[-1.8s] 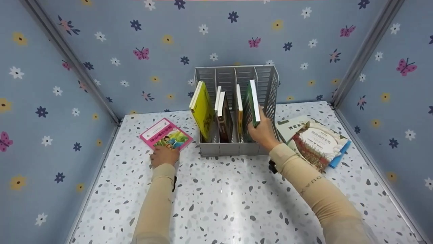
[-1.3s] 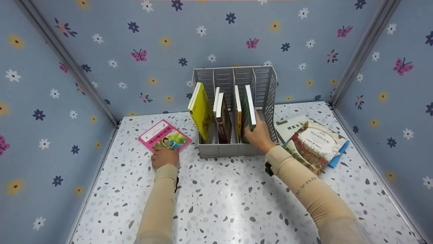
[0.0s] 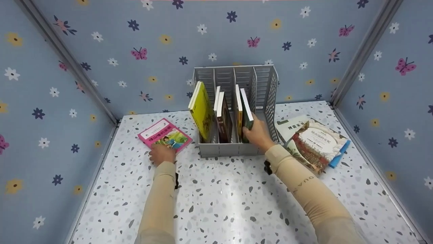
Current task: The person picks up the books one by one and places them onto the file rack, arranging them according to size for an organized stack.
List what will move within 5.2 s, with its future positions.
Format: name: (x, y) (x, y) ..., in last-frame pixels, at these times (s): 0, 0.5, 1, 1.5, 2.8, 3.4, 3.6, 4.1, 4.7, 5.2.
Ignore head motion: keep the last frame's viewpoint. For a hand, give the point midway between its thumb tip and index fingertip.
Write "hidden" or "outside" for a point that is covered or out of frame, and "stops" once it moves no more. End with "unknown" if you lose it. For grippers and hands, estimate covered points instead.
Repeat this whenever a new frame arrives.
pink book: (164, 137) (164, 137) (165, 137) (167, 134) (164, 108) (169, 96) (174, 95) (194, 91) (214, 99) (229, 107)
left hand: (160, 145) (160, 145) (154, 143) (154, 137) (157, 120) (161, 117) (163, 116) (173, 115) (190, 120) (205, 126)
right hand: (241, 116) (240, 121) (240, 122) (241, 121) (239, 105) (235, 105) (232, 105) (225, 108) (220, 108) (224, 110)

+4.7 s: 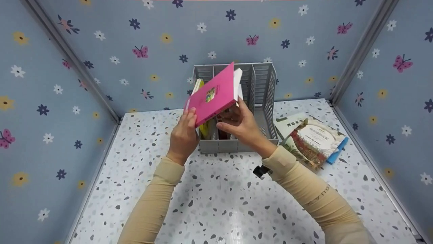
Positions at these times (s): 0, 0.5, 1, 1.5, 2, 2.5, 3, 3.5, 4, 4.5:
pink book: (212, 95) (226, 103) (233, 104) (235, 102) (245, 97) (255, 92) (264, 90) (270, 89) (271, 92) (264, 95)
left hand: (189, 115) (204, 121) (210, 122) (211, 119) (209, 125) (214, 134) (214, 135) (212, 138) stops
right hand: (218, 104) (221, 106) (229, 107) (231, 107) (240, 102) (251, 98) (259, 97) (264, 95) (263, 99) (256, 102)

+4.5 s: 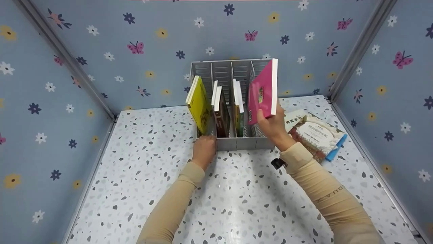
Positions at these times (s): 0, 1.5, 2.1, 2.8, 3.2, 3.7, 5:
pink book: (264, 93) (251, 103) (248, 106) (247, 107) stops
right hand: (255, 99) (244, 106) (242, 109) (241, 112) stops

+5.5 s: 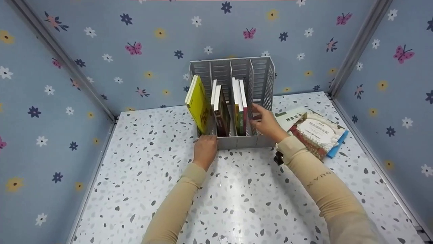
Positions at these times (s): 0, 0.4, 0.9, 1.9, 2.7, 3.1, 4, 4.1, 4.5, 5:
right hand: (247, 109) (254, 109) (264, 108) (289, 113) (318, 122) (321, 130) (313, 143) (313, 143) (313, 142) (314, 139)

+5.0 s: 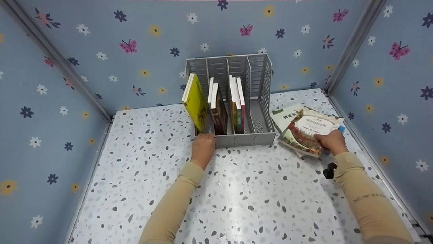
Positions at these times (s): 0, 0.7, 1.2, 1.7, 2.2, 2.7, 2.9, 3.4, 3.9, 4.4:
cream book with red floral cover: (311, 131) (311, 129) (312, 125) (315, 119) (309, 116) (298, 116) (292, 117) (277, 122) (266, 126) (260, 129)
left hand: (210, 134) (209, 134) (210, 135) (210, 136) (216, 126) (228, 120) (232, 118) (241, 117) (240, 123) (245, 122)
right hand: (311, 136) (323, 125) (324, 117) (327, 112) (319, 109) (306, 110) (301, 111) (286, 116) (275, 120) (268, 121)

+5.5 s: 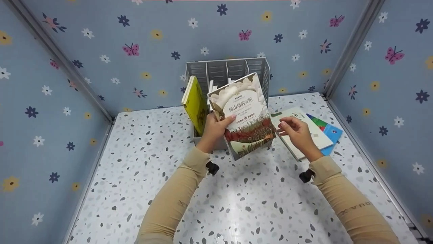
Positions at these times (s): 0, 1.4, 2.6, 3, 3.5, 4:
cream book with red floral cover: (242, 116) (246, 94) (252, 88) (252, 93) (252, 98) (253, 102)
left hand: (231, 113) (241, 101) (251, 99) (249, 100) (248, 103) (253, 110)
right hand: (275, 119) (263, 132) stops

